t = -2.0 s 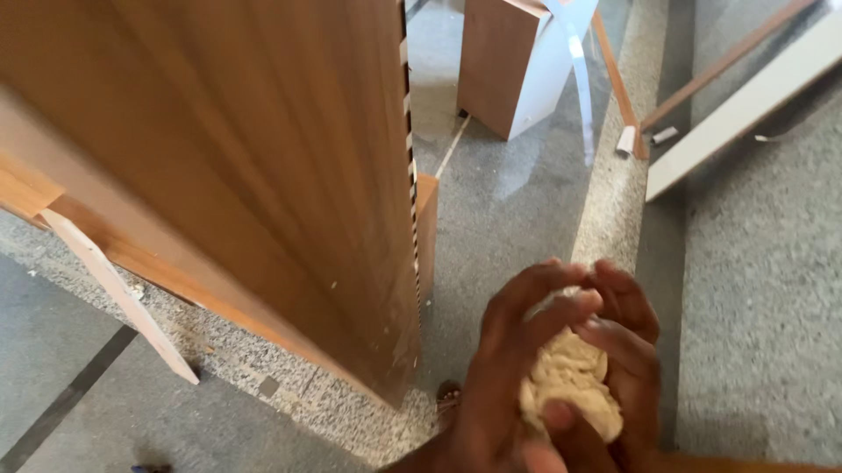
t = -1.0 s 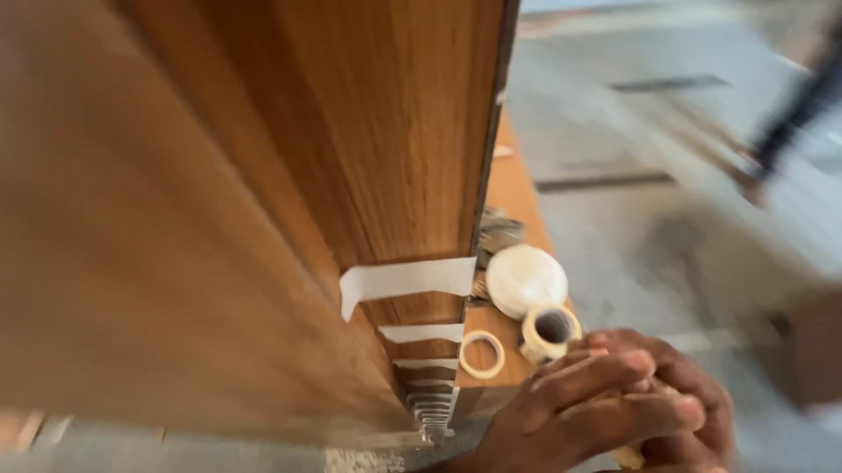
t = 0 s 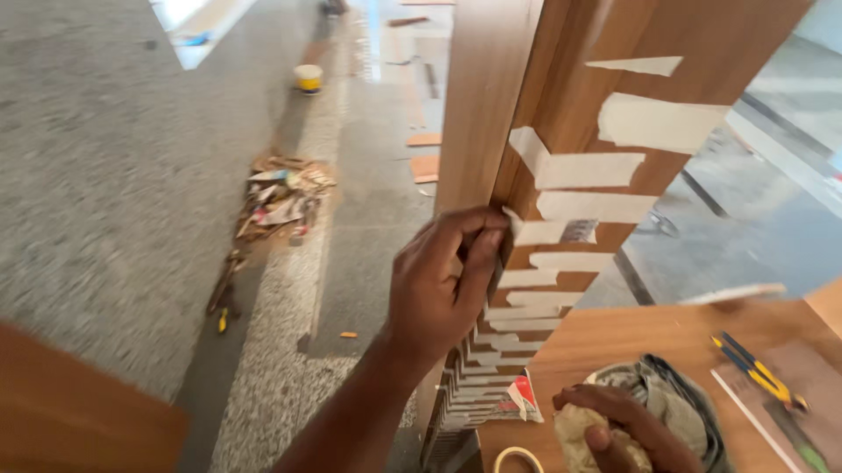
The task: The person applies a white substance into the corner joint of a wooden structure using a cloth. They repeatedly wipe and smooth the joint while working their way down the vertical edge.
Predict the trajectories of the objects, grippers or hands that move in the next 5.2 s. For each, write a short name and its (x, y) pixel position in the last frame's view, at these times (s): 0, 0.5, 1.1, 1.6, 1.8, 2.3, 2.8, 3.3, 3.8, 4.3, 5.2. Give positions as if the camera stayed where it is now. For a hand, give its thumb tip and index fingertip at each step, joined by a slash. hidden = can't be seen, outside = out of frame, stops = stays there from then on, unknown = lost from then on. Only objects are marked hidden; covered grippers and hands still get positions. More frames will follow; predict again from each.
crumpled ball of masking tape: (592, 441) (647, 395) (685, 341) (648, 328) (651, 285) (671, 303) (648, 281) (674, 299) (701, 291) (671, 228) (634, 151)
short masking tape strip: (537, 231) (543, 269) (659, 299) hidden hidden hidden hidden hidden hidden hidden hidden
masking tape strip: (579, 168) (579, 168) (579, 168) (585, 151) (583, 157) (685, 242) (683, 194) (685, 217) hidden hidden hidden
masking tape strip: (595, 206) (595, 206) (595, 206) (595, 206) (595, 206) (595, 206) (595, 206) (618, 189) (643, 196) (641, 155) (637, 107)
left hand: (501, 226)/(507, 211) (546, 292)/(543, 274) (526, 189)/(534, 146) (518, 161)/(516, 135) (531, 208)/(532, 202) (527, 235)/(546, 183) (536, 227)/(556, 187) (569, 204)/(577, 186) (687, 250)/(669, 240) (747, 204)/(723, 171) (585, 70)/(587, 60)
right hand: (588, 428)/(578, 401) (645, 369)/(627, 328) (751, 301)/(716, 305) (674, 299)/(635, 272) (630, 265)/(635, 205) (681, 264)/(663, 229) (664, 241)/(641, 200) (710, 234)/(664, 227) (750, 203)/(713, 228) (661, 171)/(640, 149) (678, 118)/(682, 81)

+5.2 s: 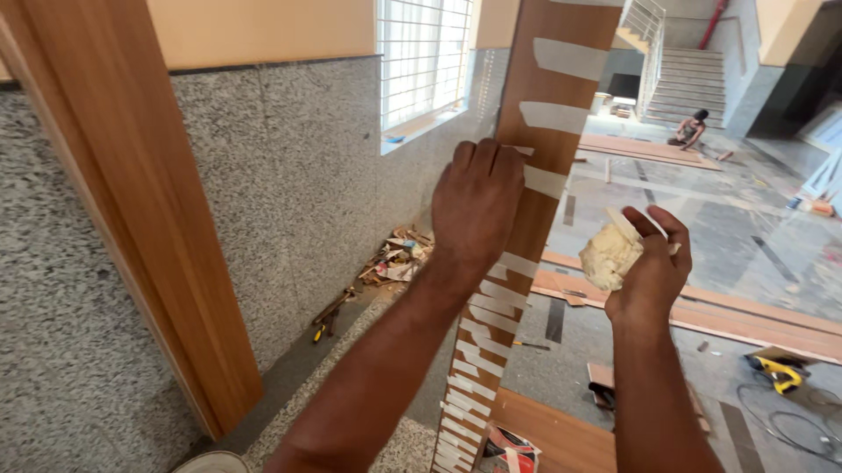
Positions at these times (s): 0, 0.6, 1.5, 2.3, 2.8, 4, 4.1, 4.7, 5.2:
crumpled ball of masking tape: (610, 254) (574, 261) (588, 223) (599, 295) (562, 338) (563, 278) (564, 273) (540, 371) (535, 450)
masking tape strip: (624, 226) (558, 235) hidden hidden hidden hidden hidden hidden hidden
wide masking tape strip: (545, 181) (542, 179) (585, 186) hidden hidden hidden hidden hidden hidden
masking tape strip: (518, 265) (518, 265) (518, 265) (518, 265) (518, 265) (526, 261) (525, 260) (521, 283) (537, 402)
left hand: (513, 170)/(511, 165) (524, 178)/(510, 159) (507, 254)/(502, 242) (497, 294)/(506, 276) (454, 288)/(463, 278) (463, 322)/(470, 312) (466, 326)/(475, 322) (461, 324)/(466, 308) (473, 310)/(475, 286)
right hand: (647, 239)/(651, 214) (587, 218)/(586, 196) (620, 172)/(606, 173) (642, 278)/(627, 267) (582, 299)/(576, 302) (571, 269)/(562, 251) (574, 269)/(562, 250) (529, 337)/(524, 330) (529, 412)/(514, 413)

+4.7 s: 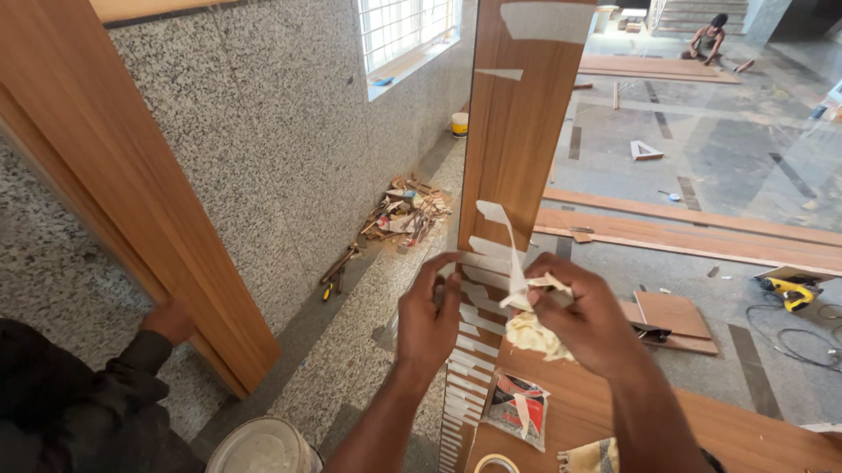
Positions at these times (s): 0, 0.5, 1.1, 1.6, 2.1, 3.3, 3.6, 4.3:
crumpled ball of masking tape: (537, 330) (535, 408) (552, 410) (562, 338) (568, 288) (535, 324) (542, 315) (531, 354)
masking tape strip: (509, 243) (534, 367) hidden hidden hidden hidden hidden hidden
left hand: (452, 285)/(457, 266) (464, 269)/(463, 244) (482, 255)/(471, 248) (538, 310)/(532, 301) (528, 284)/(502, 275) (387, 260)/(388, 265) (401, 285)/(409, 280) (477, 315)/(478, 284)
right hand: (524, 295)/(519, 288) (527, 371)/(512, 372) (562, 354)/(547, 374) (545, 302)/(539, 265) (614, 255)/(601, 254) (533, 283)/(527, 277) (544, 278)/(537, 264) (527, 313)/(519, 305)

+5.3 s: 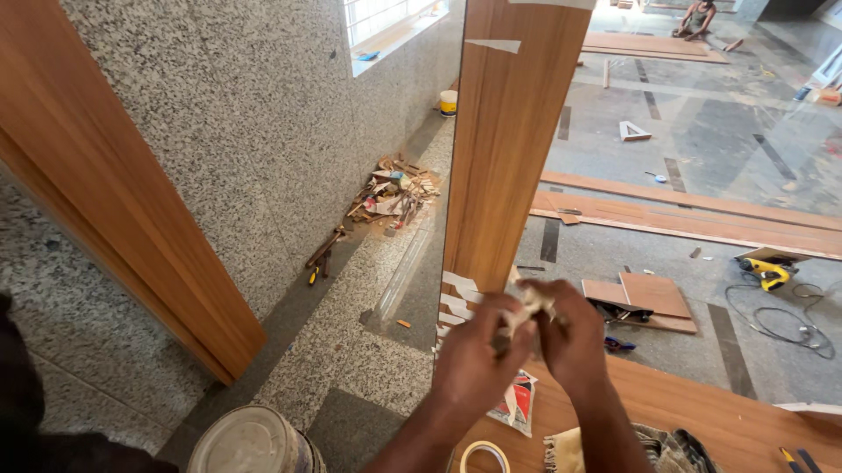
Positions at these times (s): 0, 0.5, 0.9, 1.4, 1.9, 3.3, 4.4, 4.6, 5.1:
crumpled ball of masking tape: (537, 307) (578, 301) (573, 338) (539, 367) (519, 343) (520, 397) (549, 359) (521, 367) (536, 387)
small wad of masking tape: hidden hidden (454, 282) (431, 268) (417, 311) (466, 321) (413, 313) (448, 316) (445, 314)
left hand: (514, 331)/(502, 308) (476, 302)/(462, 300) (461, 288)/(452, 279) (417, 265)/(414, 267) (402, 298)/(409, 294) (499, 321)/(488, 314) (450, 307)/(428, 296) (469, 315)/(437, 285) (481, 310)/(444, 275)
right hand: (539, 308)/(528, 284) (627, 275)/(611, 265) (632, 289)/(600, 299) (547, 310)/(535, 295) (519, 300)/(517, 294) (521, 345)/(516, 348) (555, 318)/(544, 311) (528, 324)/(521, 335) (563, 338)/(547, 349)

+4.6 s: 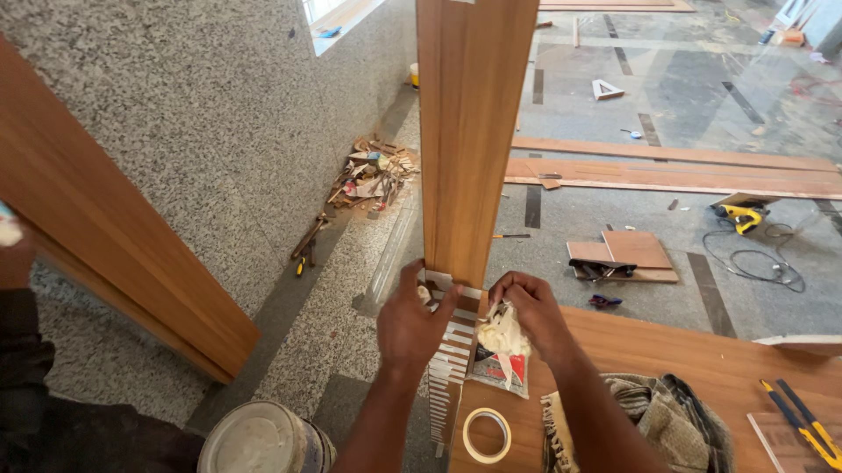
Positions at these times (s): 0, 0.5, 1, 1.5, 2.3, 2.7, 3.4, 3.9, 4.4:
crumpled ball of masking tape: (503, 334) (517, 352) outside (514, 391) (508, 314) (499, 337) (495, 341) (500, 317) (519, 314)
small wad of masking tape: (424, 293) (419, 292) (420, 294) (416, 286) (399, 299) (436, 327) (433, 304) (464, 329) (467, 334)
left hand: (445, 290)/(410, 263) (455, 284)/(415, 253) (446, 293)/(418, 271) (429, 274)/(415, 262) (404, 274)/(407, 271) (440, 316)/(432, 284) (444, 292)/(434, 280) (488, 332)/(480, 307) (487, 324)/(484, 302)
right hand: (505, 291)/(499, 302) (539, 301)/(525, 313) (552, 431)/(520, 431) (544, 360)/(517, 363) (508, 270)/(501, 282) (494, 294)/(489, 304) (487, 304)/(485, 311) (484, 328)/(495, 288) (506, 303)/(501, 291)

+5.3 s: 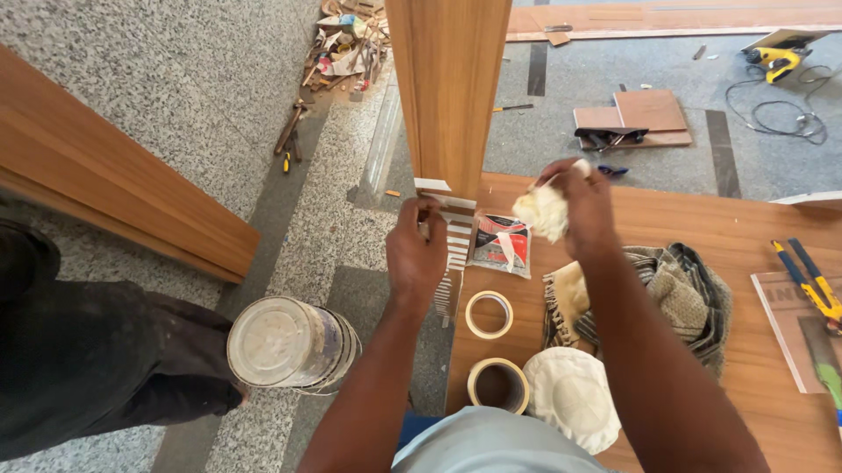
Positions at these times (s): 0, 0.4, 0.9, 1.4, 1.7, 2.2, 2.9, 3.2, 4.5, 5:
crumpled ball of masking tape: (542, 210) (508, 249) (506, 254) (501, 263) (497, 265) (500, 268) (494, 264) (493, 262) (484, 269) (486, 278)
small wad of masking tape: (424, 223) (434, 213) (437, 211) (305, 176) (411, 240) (433, 223) (364, 201) (366, 215) hidden (416, 222)
left hand: (433, 207)/(430, 204) (455, 208)/(443, 208) (435, 195)/(423, 192) (325, 184)/(316, 176) (388, 211)/(407, 220) (444, 221)/(432, 220) (379, 202)/(371, 199) (370, 212)/(374, 203) (440, 237)/(447, 220) (425, 200)/(418, 195)
right hand: (563, 169)/(550, 172) (516, 216)/(509, 214) (507, 207)/(502, 214) (493, 221)/(488, 227) (490, 224)/(483, 227) (496, 224)/(489, 233) (489, 223)/(482, 230) (486, 221)/(479, 228) (481, 223)/(470, 233) (479, 229)/(474, 242)

